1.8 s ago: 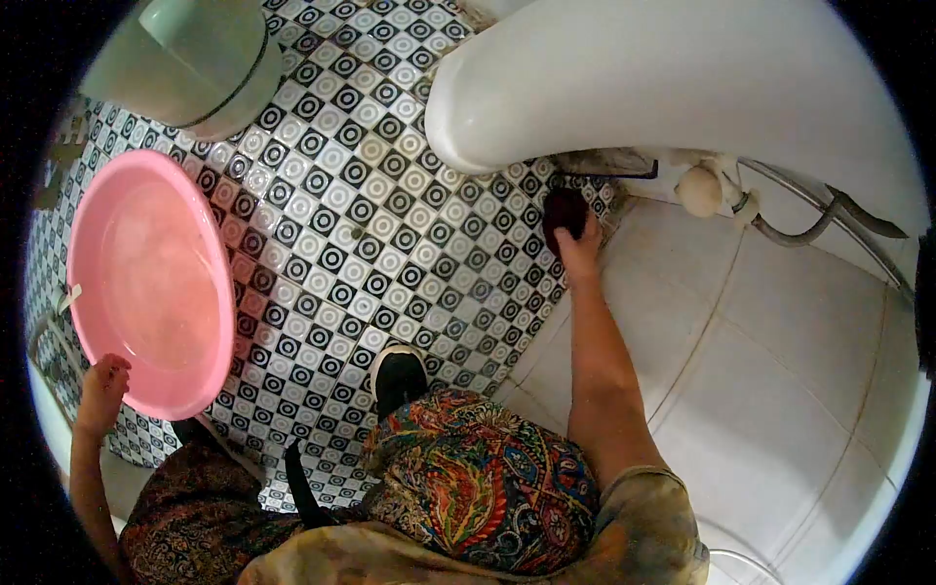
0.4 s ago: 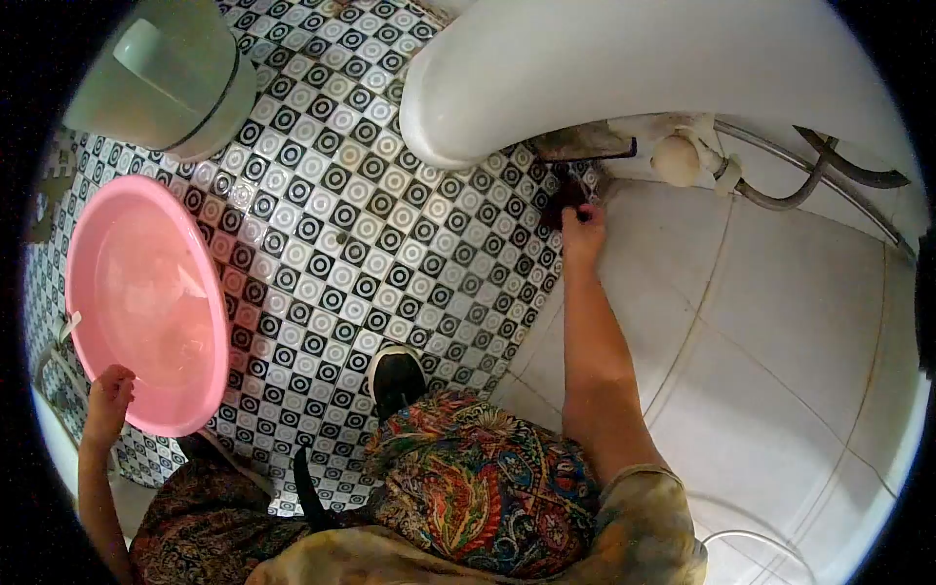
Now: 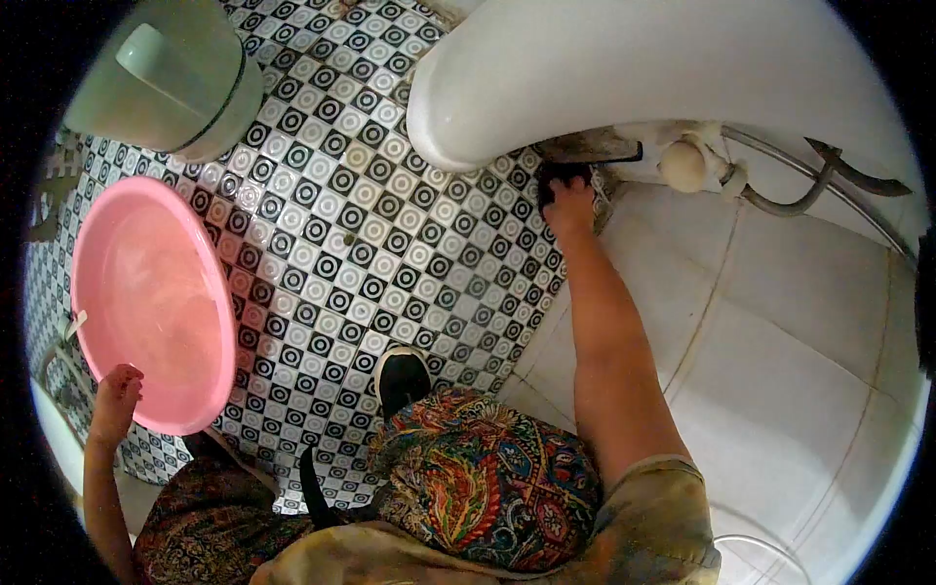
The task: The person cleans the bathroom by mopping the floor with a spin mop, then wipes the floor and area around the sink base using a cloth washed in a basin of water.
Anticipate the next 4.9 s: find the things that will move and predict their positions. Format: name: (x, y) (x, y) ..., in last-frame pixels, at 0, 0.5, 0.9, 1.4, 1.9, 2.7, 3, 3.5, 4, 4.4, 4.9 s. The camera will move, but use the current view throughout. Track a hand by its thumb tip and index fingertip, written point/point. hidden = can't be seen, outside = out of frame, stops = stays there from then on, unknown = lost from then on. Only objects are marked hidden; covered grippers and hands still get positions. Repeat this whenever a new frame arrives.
dark maroon cloth: (560, 180) (515, 259) (486, 259) (373, 282) (341, 329) (324, 338) (324, 330) (329, 324) (322, 335) (323, 339) (318, 352)
small clump of hair and lint: hidden hidden hidden hidden (289, 294) (250, 276) (238, 281) (277, 302) (280, 301) (249, 270) (267, 279)
left hand: (134, 383)/(136, 378) (132, 381)/(135, 378) (132, 384)/(135, 380) (135, 389)/(137, 378) (269, 325)/(260, 298) (224, 287)/(226, 283) (208, 298)/(208, 293) (258, 329)/(250, 314) (259, 324)/(250, 314) (225, 290)/(222, 283) (248, 300)/(245, 290)
right hand: (550, 204)/(557, 180) (529, 283)/(522, 267) (520, 266)/(500, 244) (411, 278)/(383, 254) (370, 314)/(339, 293) (353, 334)/(321, 312) (354, 325)/(325, 302) (362, 321)/(327, 293) (346, 332)/(313, 309) (353, 338)/(323, 317) (338, 347)/(313, 329)

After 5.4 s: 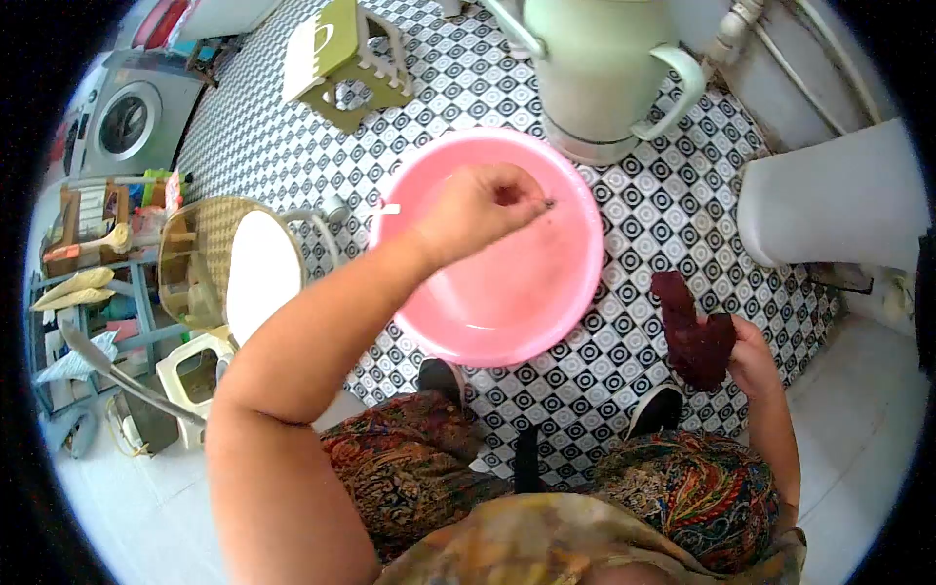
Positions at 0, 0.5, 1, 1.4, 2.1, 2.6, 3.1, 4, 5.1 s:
dark maroon cloth: (695, 336) (671, 335) (670, 330) (673, 329) (694, 324) (757, 346) (813, 320) (821, 286) (778, 346)
small clump of hair and lint: (550, 203) (375, 209) stops
left hand: (535, 208)/(534, 208) (363, 209)/(361, 209) (373, 207)/(369, 205) (358, 208)/(364, 201) (353, 203)/(345, 192) (346, 200)/(351, 181) (327, 205)/(332, 195) (321, 275)/(327, 258) (364, 262)/(366, 260)
right hand: (723, 349)/(703, 322) (706, 338)/(690, 320) (705, 339)/(690, 321) (705, 336)/(690, 316) (721, 322)/(703, 305) (772, 353)/(761, 335) (793, 343)/(806, 333) (823, 301)/(830, 285) (770, 388)/(777, 366)

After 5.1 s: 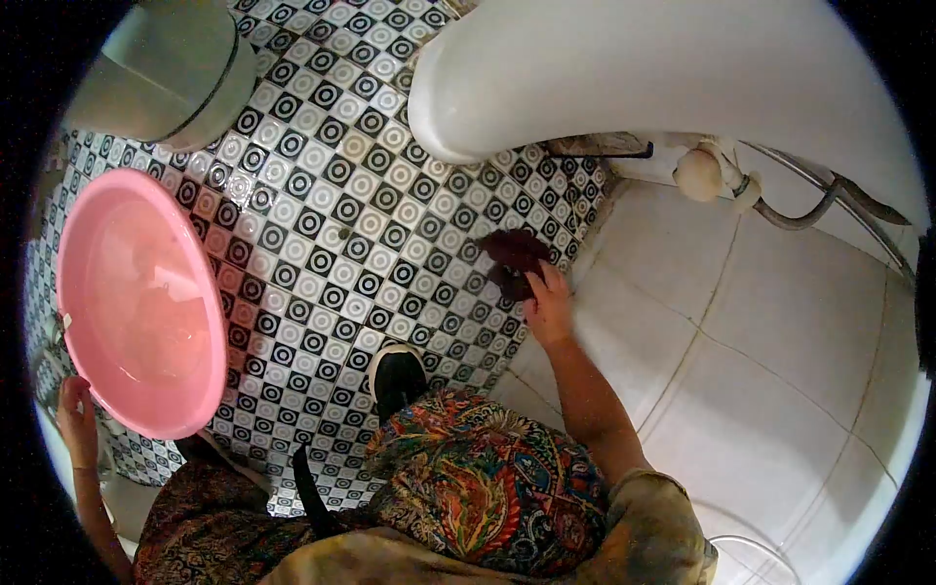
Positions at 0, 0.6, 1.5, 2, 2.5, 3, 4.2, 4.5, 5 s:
dark maroon cloth: (513, 260) (588, 185) (551, 240) (563, 242) stops
thin white cord: (746, 355) (746, 355) (746, 355) (688, 384) (665, 422) (667, 418) (663, 400) (655, 398) (651, 391)
left hand: (77, 391)/(77, 388) (79, 388)/(80, 386) (85, 376)/(86, 373) (97, 358)/(100, 352) (424, 288)/(456, 265) (577, 204)/(599, 220) (602, 258)/(598, 247) (621, 258)/(620, 241) (607, 266)/(609, 250)
right hand: (531, 298)/(531, 272) (593, 215)/(603, 189) (573, 248)/(569, 226) (621, 235)/(634, 219) (610, 256)/(615, 246) (597, 252)/(598, 232) (590, 183)/(579, 179) (586, 161)/(577, 155) (578, 150)/(570, 144)

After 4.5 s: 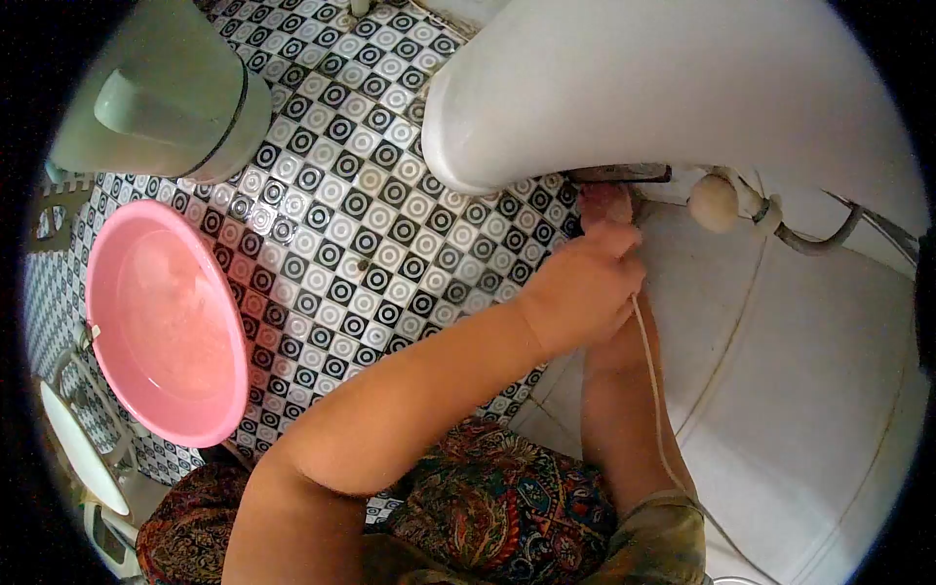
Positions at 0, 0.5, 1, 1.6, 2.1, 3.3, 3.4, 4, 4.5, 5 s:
dark maroon cloth: (575, 276) (575, 276) (575, 276) (575, 276) (575, 276) (574, 240) (572, 245) (595, 219) (584, 246) (600, 258)
thin white cord: (661, 439) (658, 420) (650, 470) (678, 482) (693, 492) (719, 425) (718, 434) (699, 398) (690, 414) (679, 434)
left hand: (630, 295)/(628, 278) (615, 303)/(618, 287) (607, 328)/(618, 308) (578, 346)/(598, 325) (607, 343)/(621, 324) (616, 323)/(631, 308) (621, 326)/(634, 309) (613, 318)/(633, 297) (613, 334)/(624, 314) (597, 346)/(614, 323)
right hand: (605, 186)/(597, 180) (597, 174)/(589, 168) (560, 284)/(548, 270) (549, 277)/(505, 259) (577, 200)/(591, 184) (567, 239)/(592, 219) (569, 261)/(593, 241) (599, 200)/(621, 183) (600, 211)/(609, 187) (631, 248)/(625, 223)

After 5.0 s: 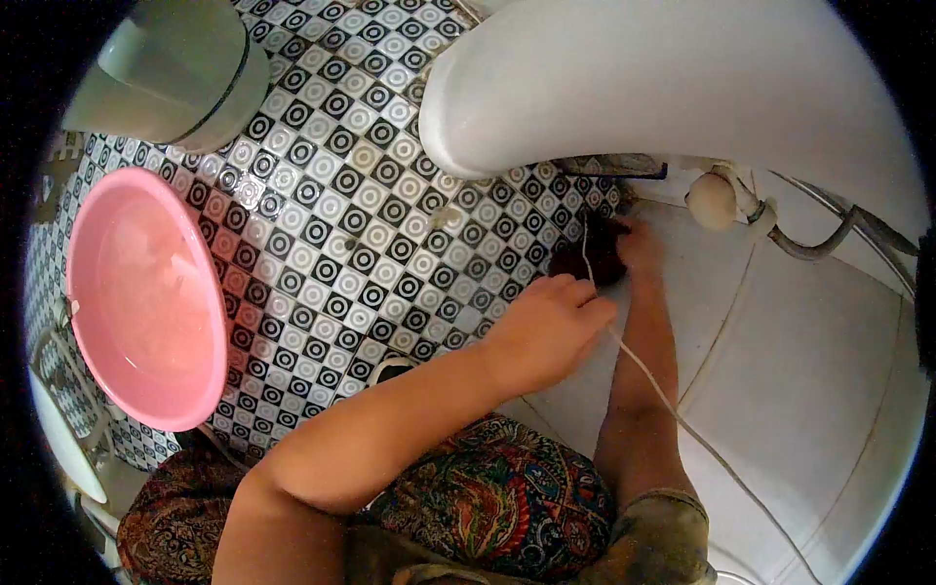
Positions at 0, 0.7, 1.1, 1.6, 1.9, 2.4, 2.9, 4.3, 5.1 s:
dark maroon cloth: (591, 250) (598, 244) (646, 221) (671, 254) (621, 296) (734, 286) (586, 325) (716, 192) (711, 234)
thin white cord: (682, 421) (693, 432) (707, 447) (697, 489) (717, 483) (716, 504) (692, 484) (707, 469) (691, 471)
left hand: (590, 335)/(608, 313) (581, 332)/(594, 312) (572, 334)/(583, 315) (555, 375)/(574, 361) (552, 371)/(574, 354) (531, 390)/(562, 372) (524, 383)/(560, 368) (546, 350)/(579, 329) (551, 347)/(584, 325)
right hand: (621, 243)/(616, 218) (603, 269)/(608, 235) (657, 253)/(660, 231) (690, 280)/(691, 251) (619, 336)/(633, 311) (730, 319)/(740, 285) (610, 328)/(611, 307) (731, 205)/(739, 199) (737, 249)/(748, 227)

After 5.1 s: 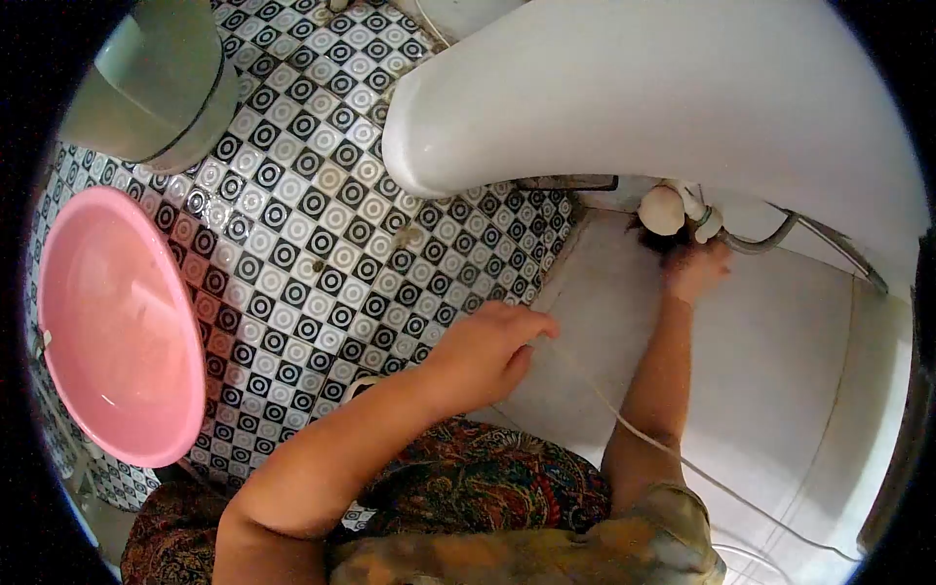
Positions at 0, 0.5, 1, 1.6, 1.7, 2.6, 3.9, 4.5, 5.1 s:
dark maroon cloth: (661, 238) (679, 237) (571, 240) (794, 259) (792, 256) (674, 249) (548, 237) (514, 257) (470, 263)
thin white cord: (665, 449) (679, 484) (666, 459) (695, 496) (695, 489) (671, 493) (647, 452) (627, 487) (637, 442)
left hand: (522, 353)/(552, 330) (537, 359)/(566, 340) (523, 364)/(549, 341) (532, 357)/(558, 337) (535, 354)/(558, 335) (540, 361)/(548, 346) (514, 375)/(534, 360) (530, 380)/(555, 360) (495, 394)/(534, 363)
right hand: (687, 250)/(697, 229) (695, 240)/(700, 237) (583, 258)/(581, 246) (797, 279)/(809, 259) (788, 264)/(808, 248) (684, 249)/(691, 246) (541, 267)/(551, 229) (509, 291)/(529, 259) (479, 302)/(494, 278)

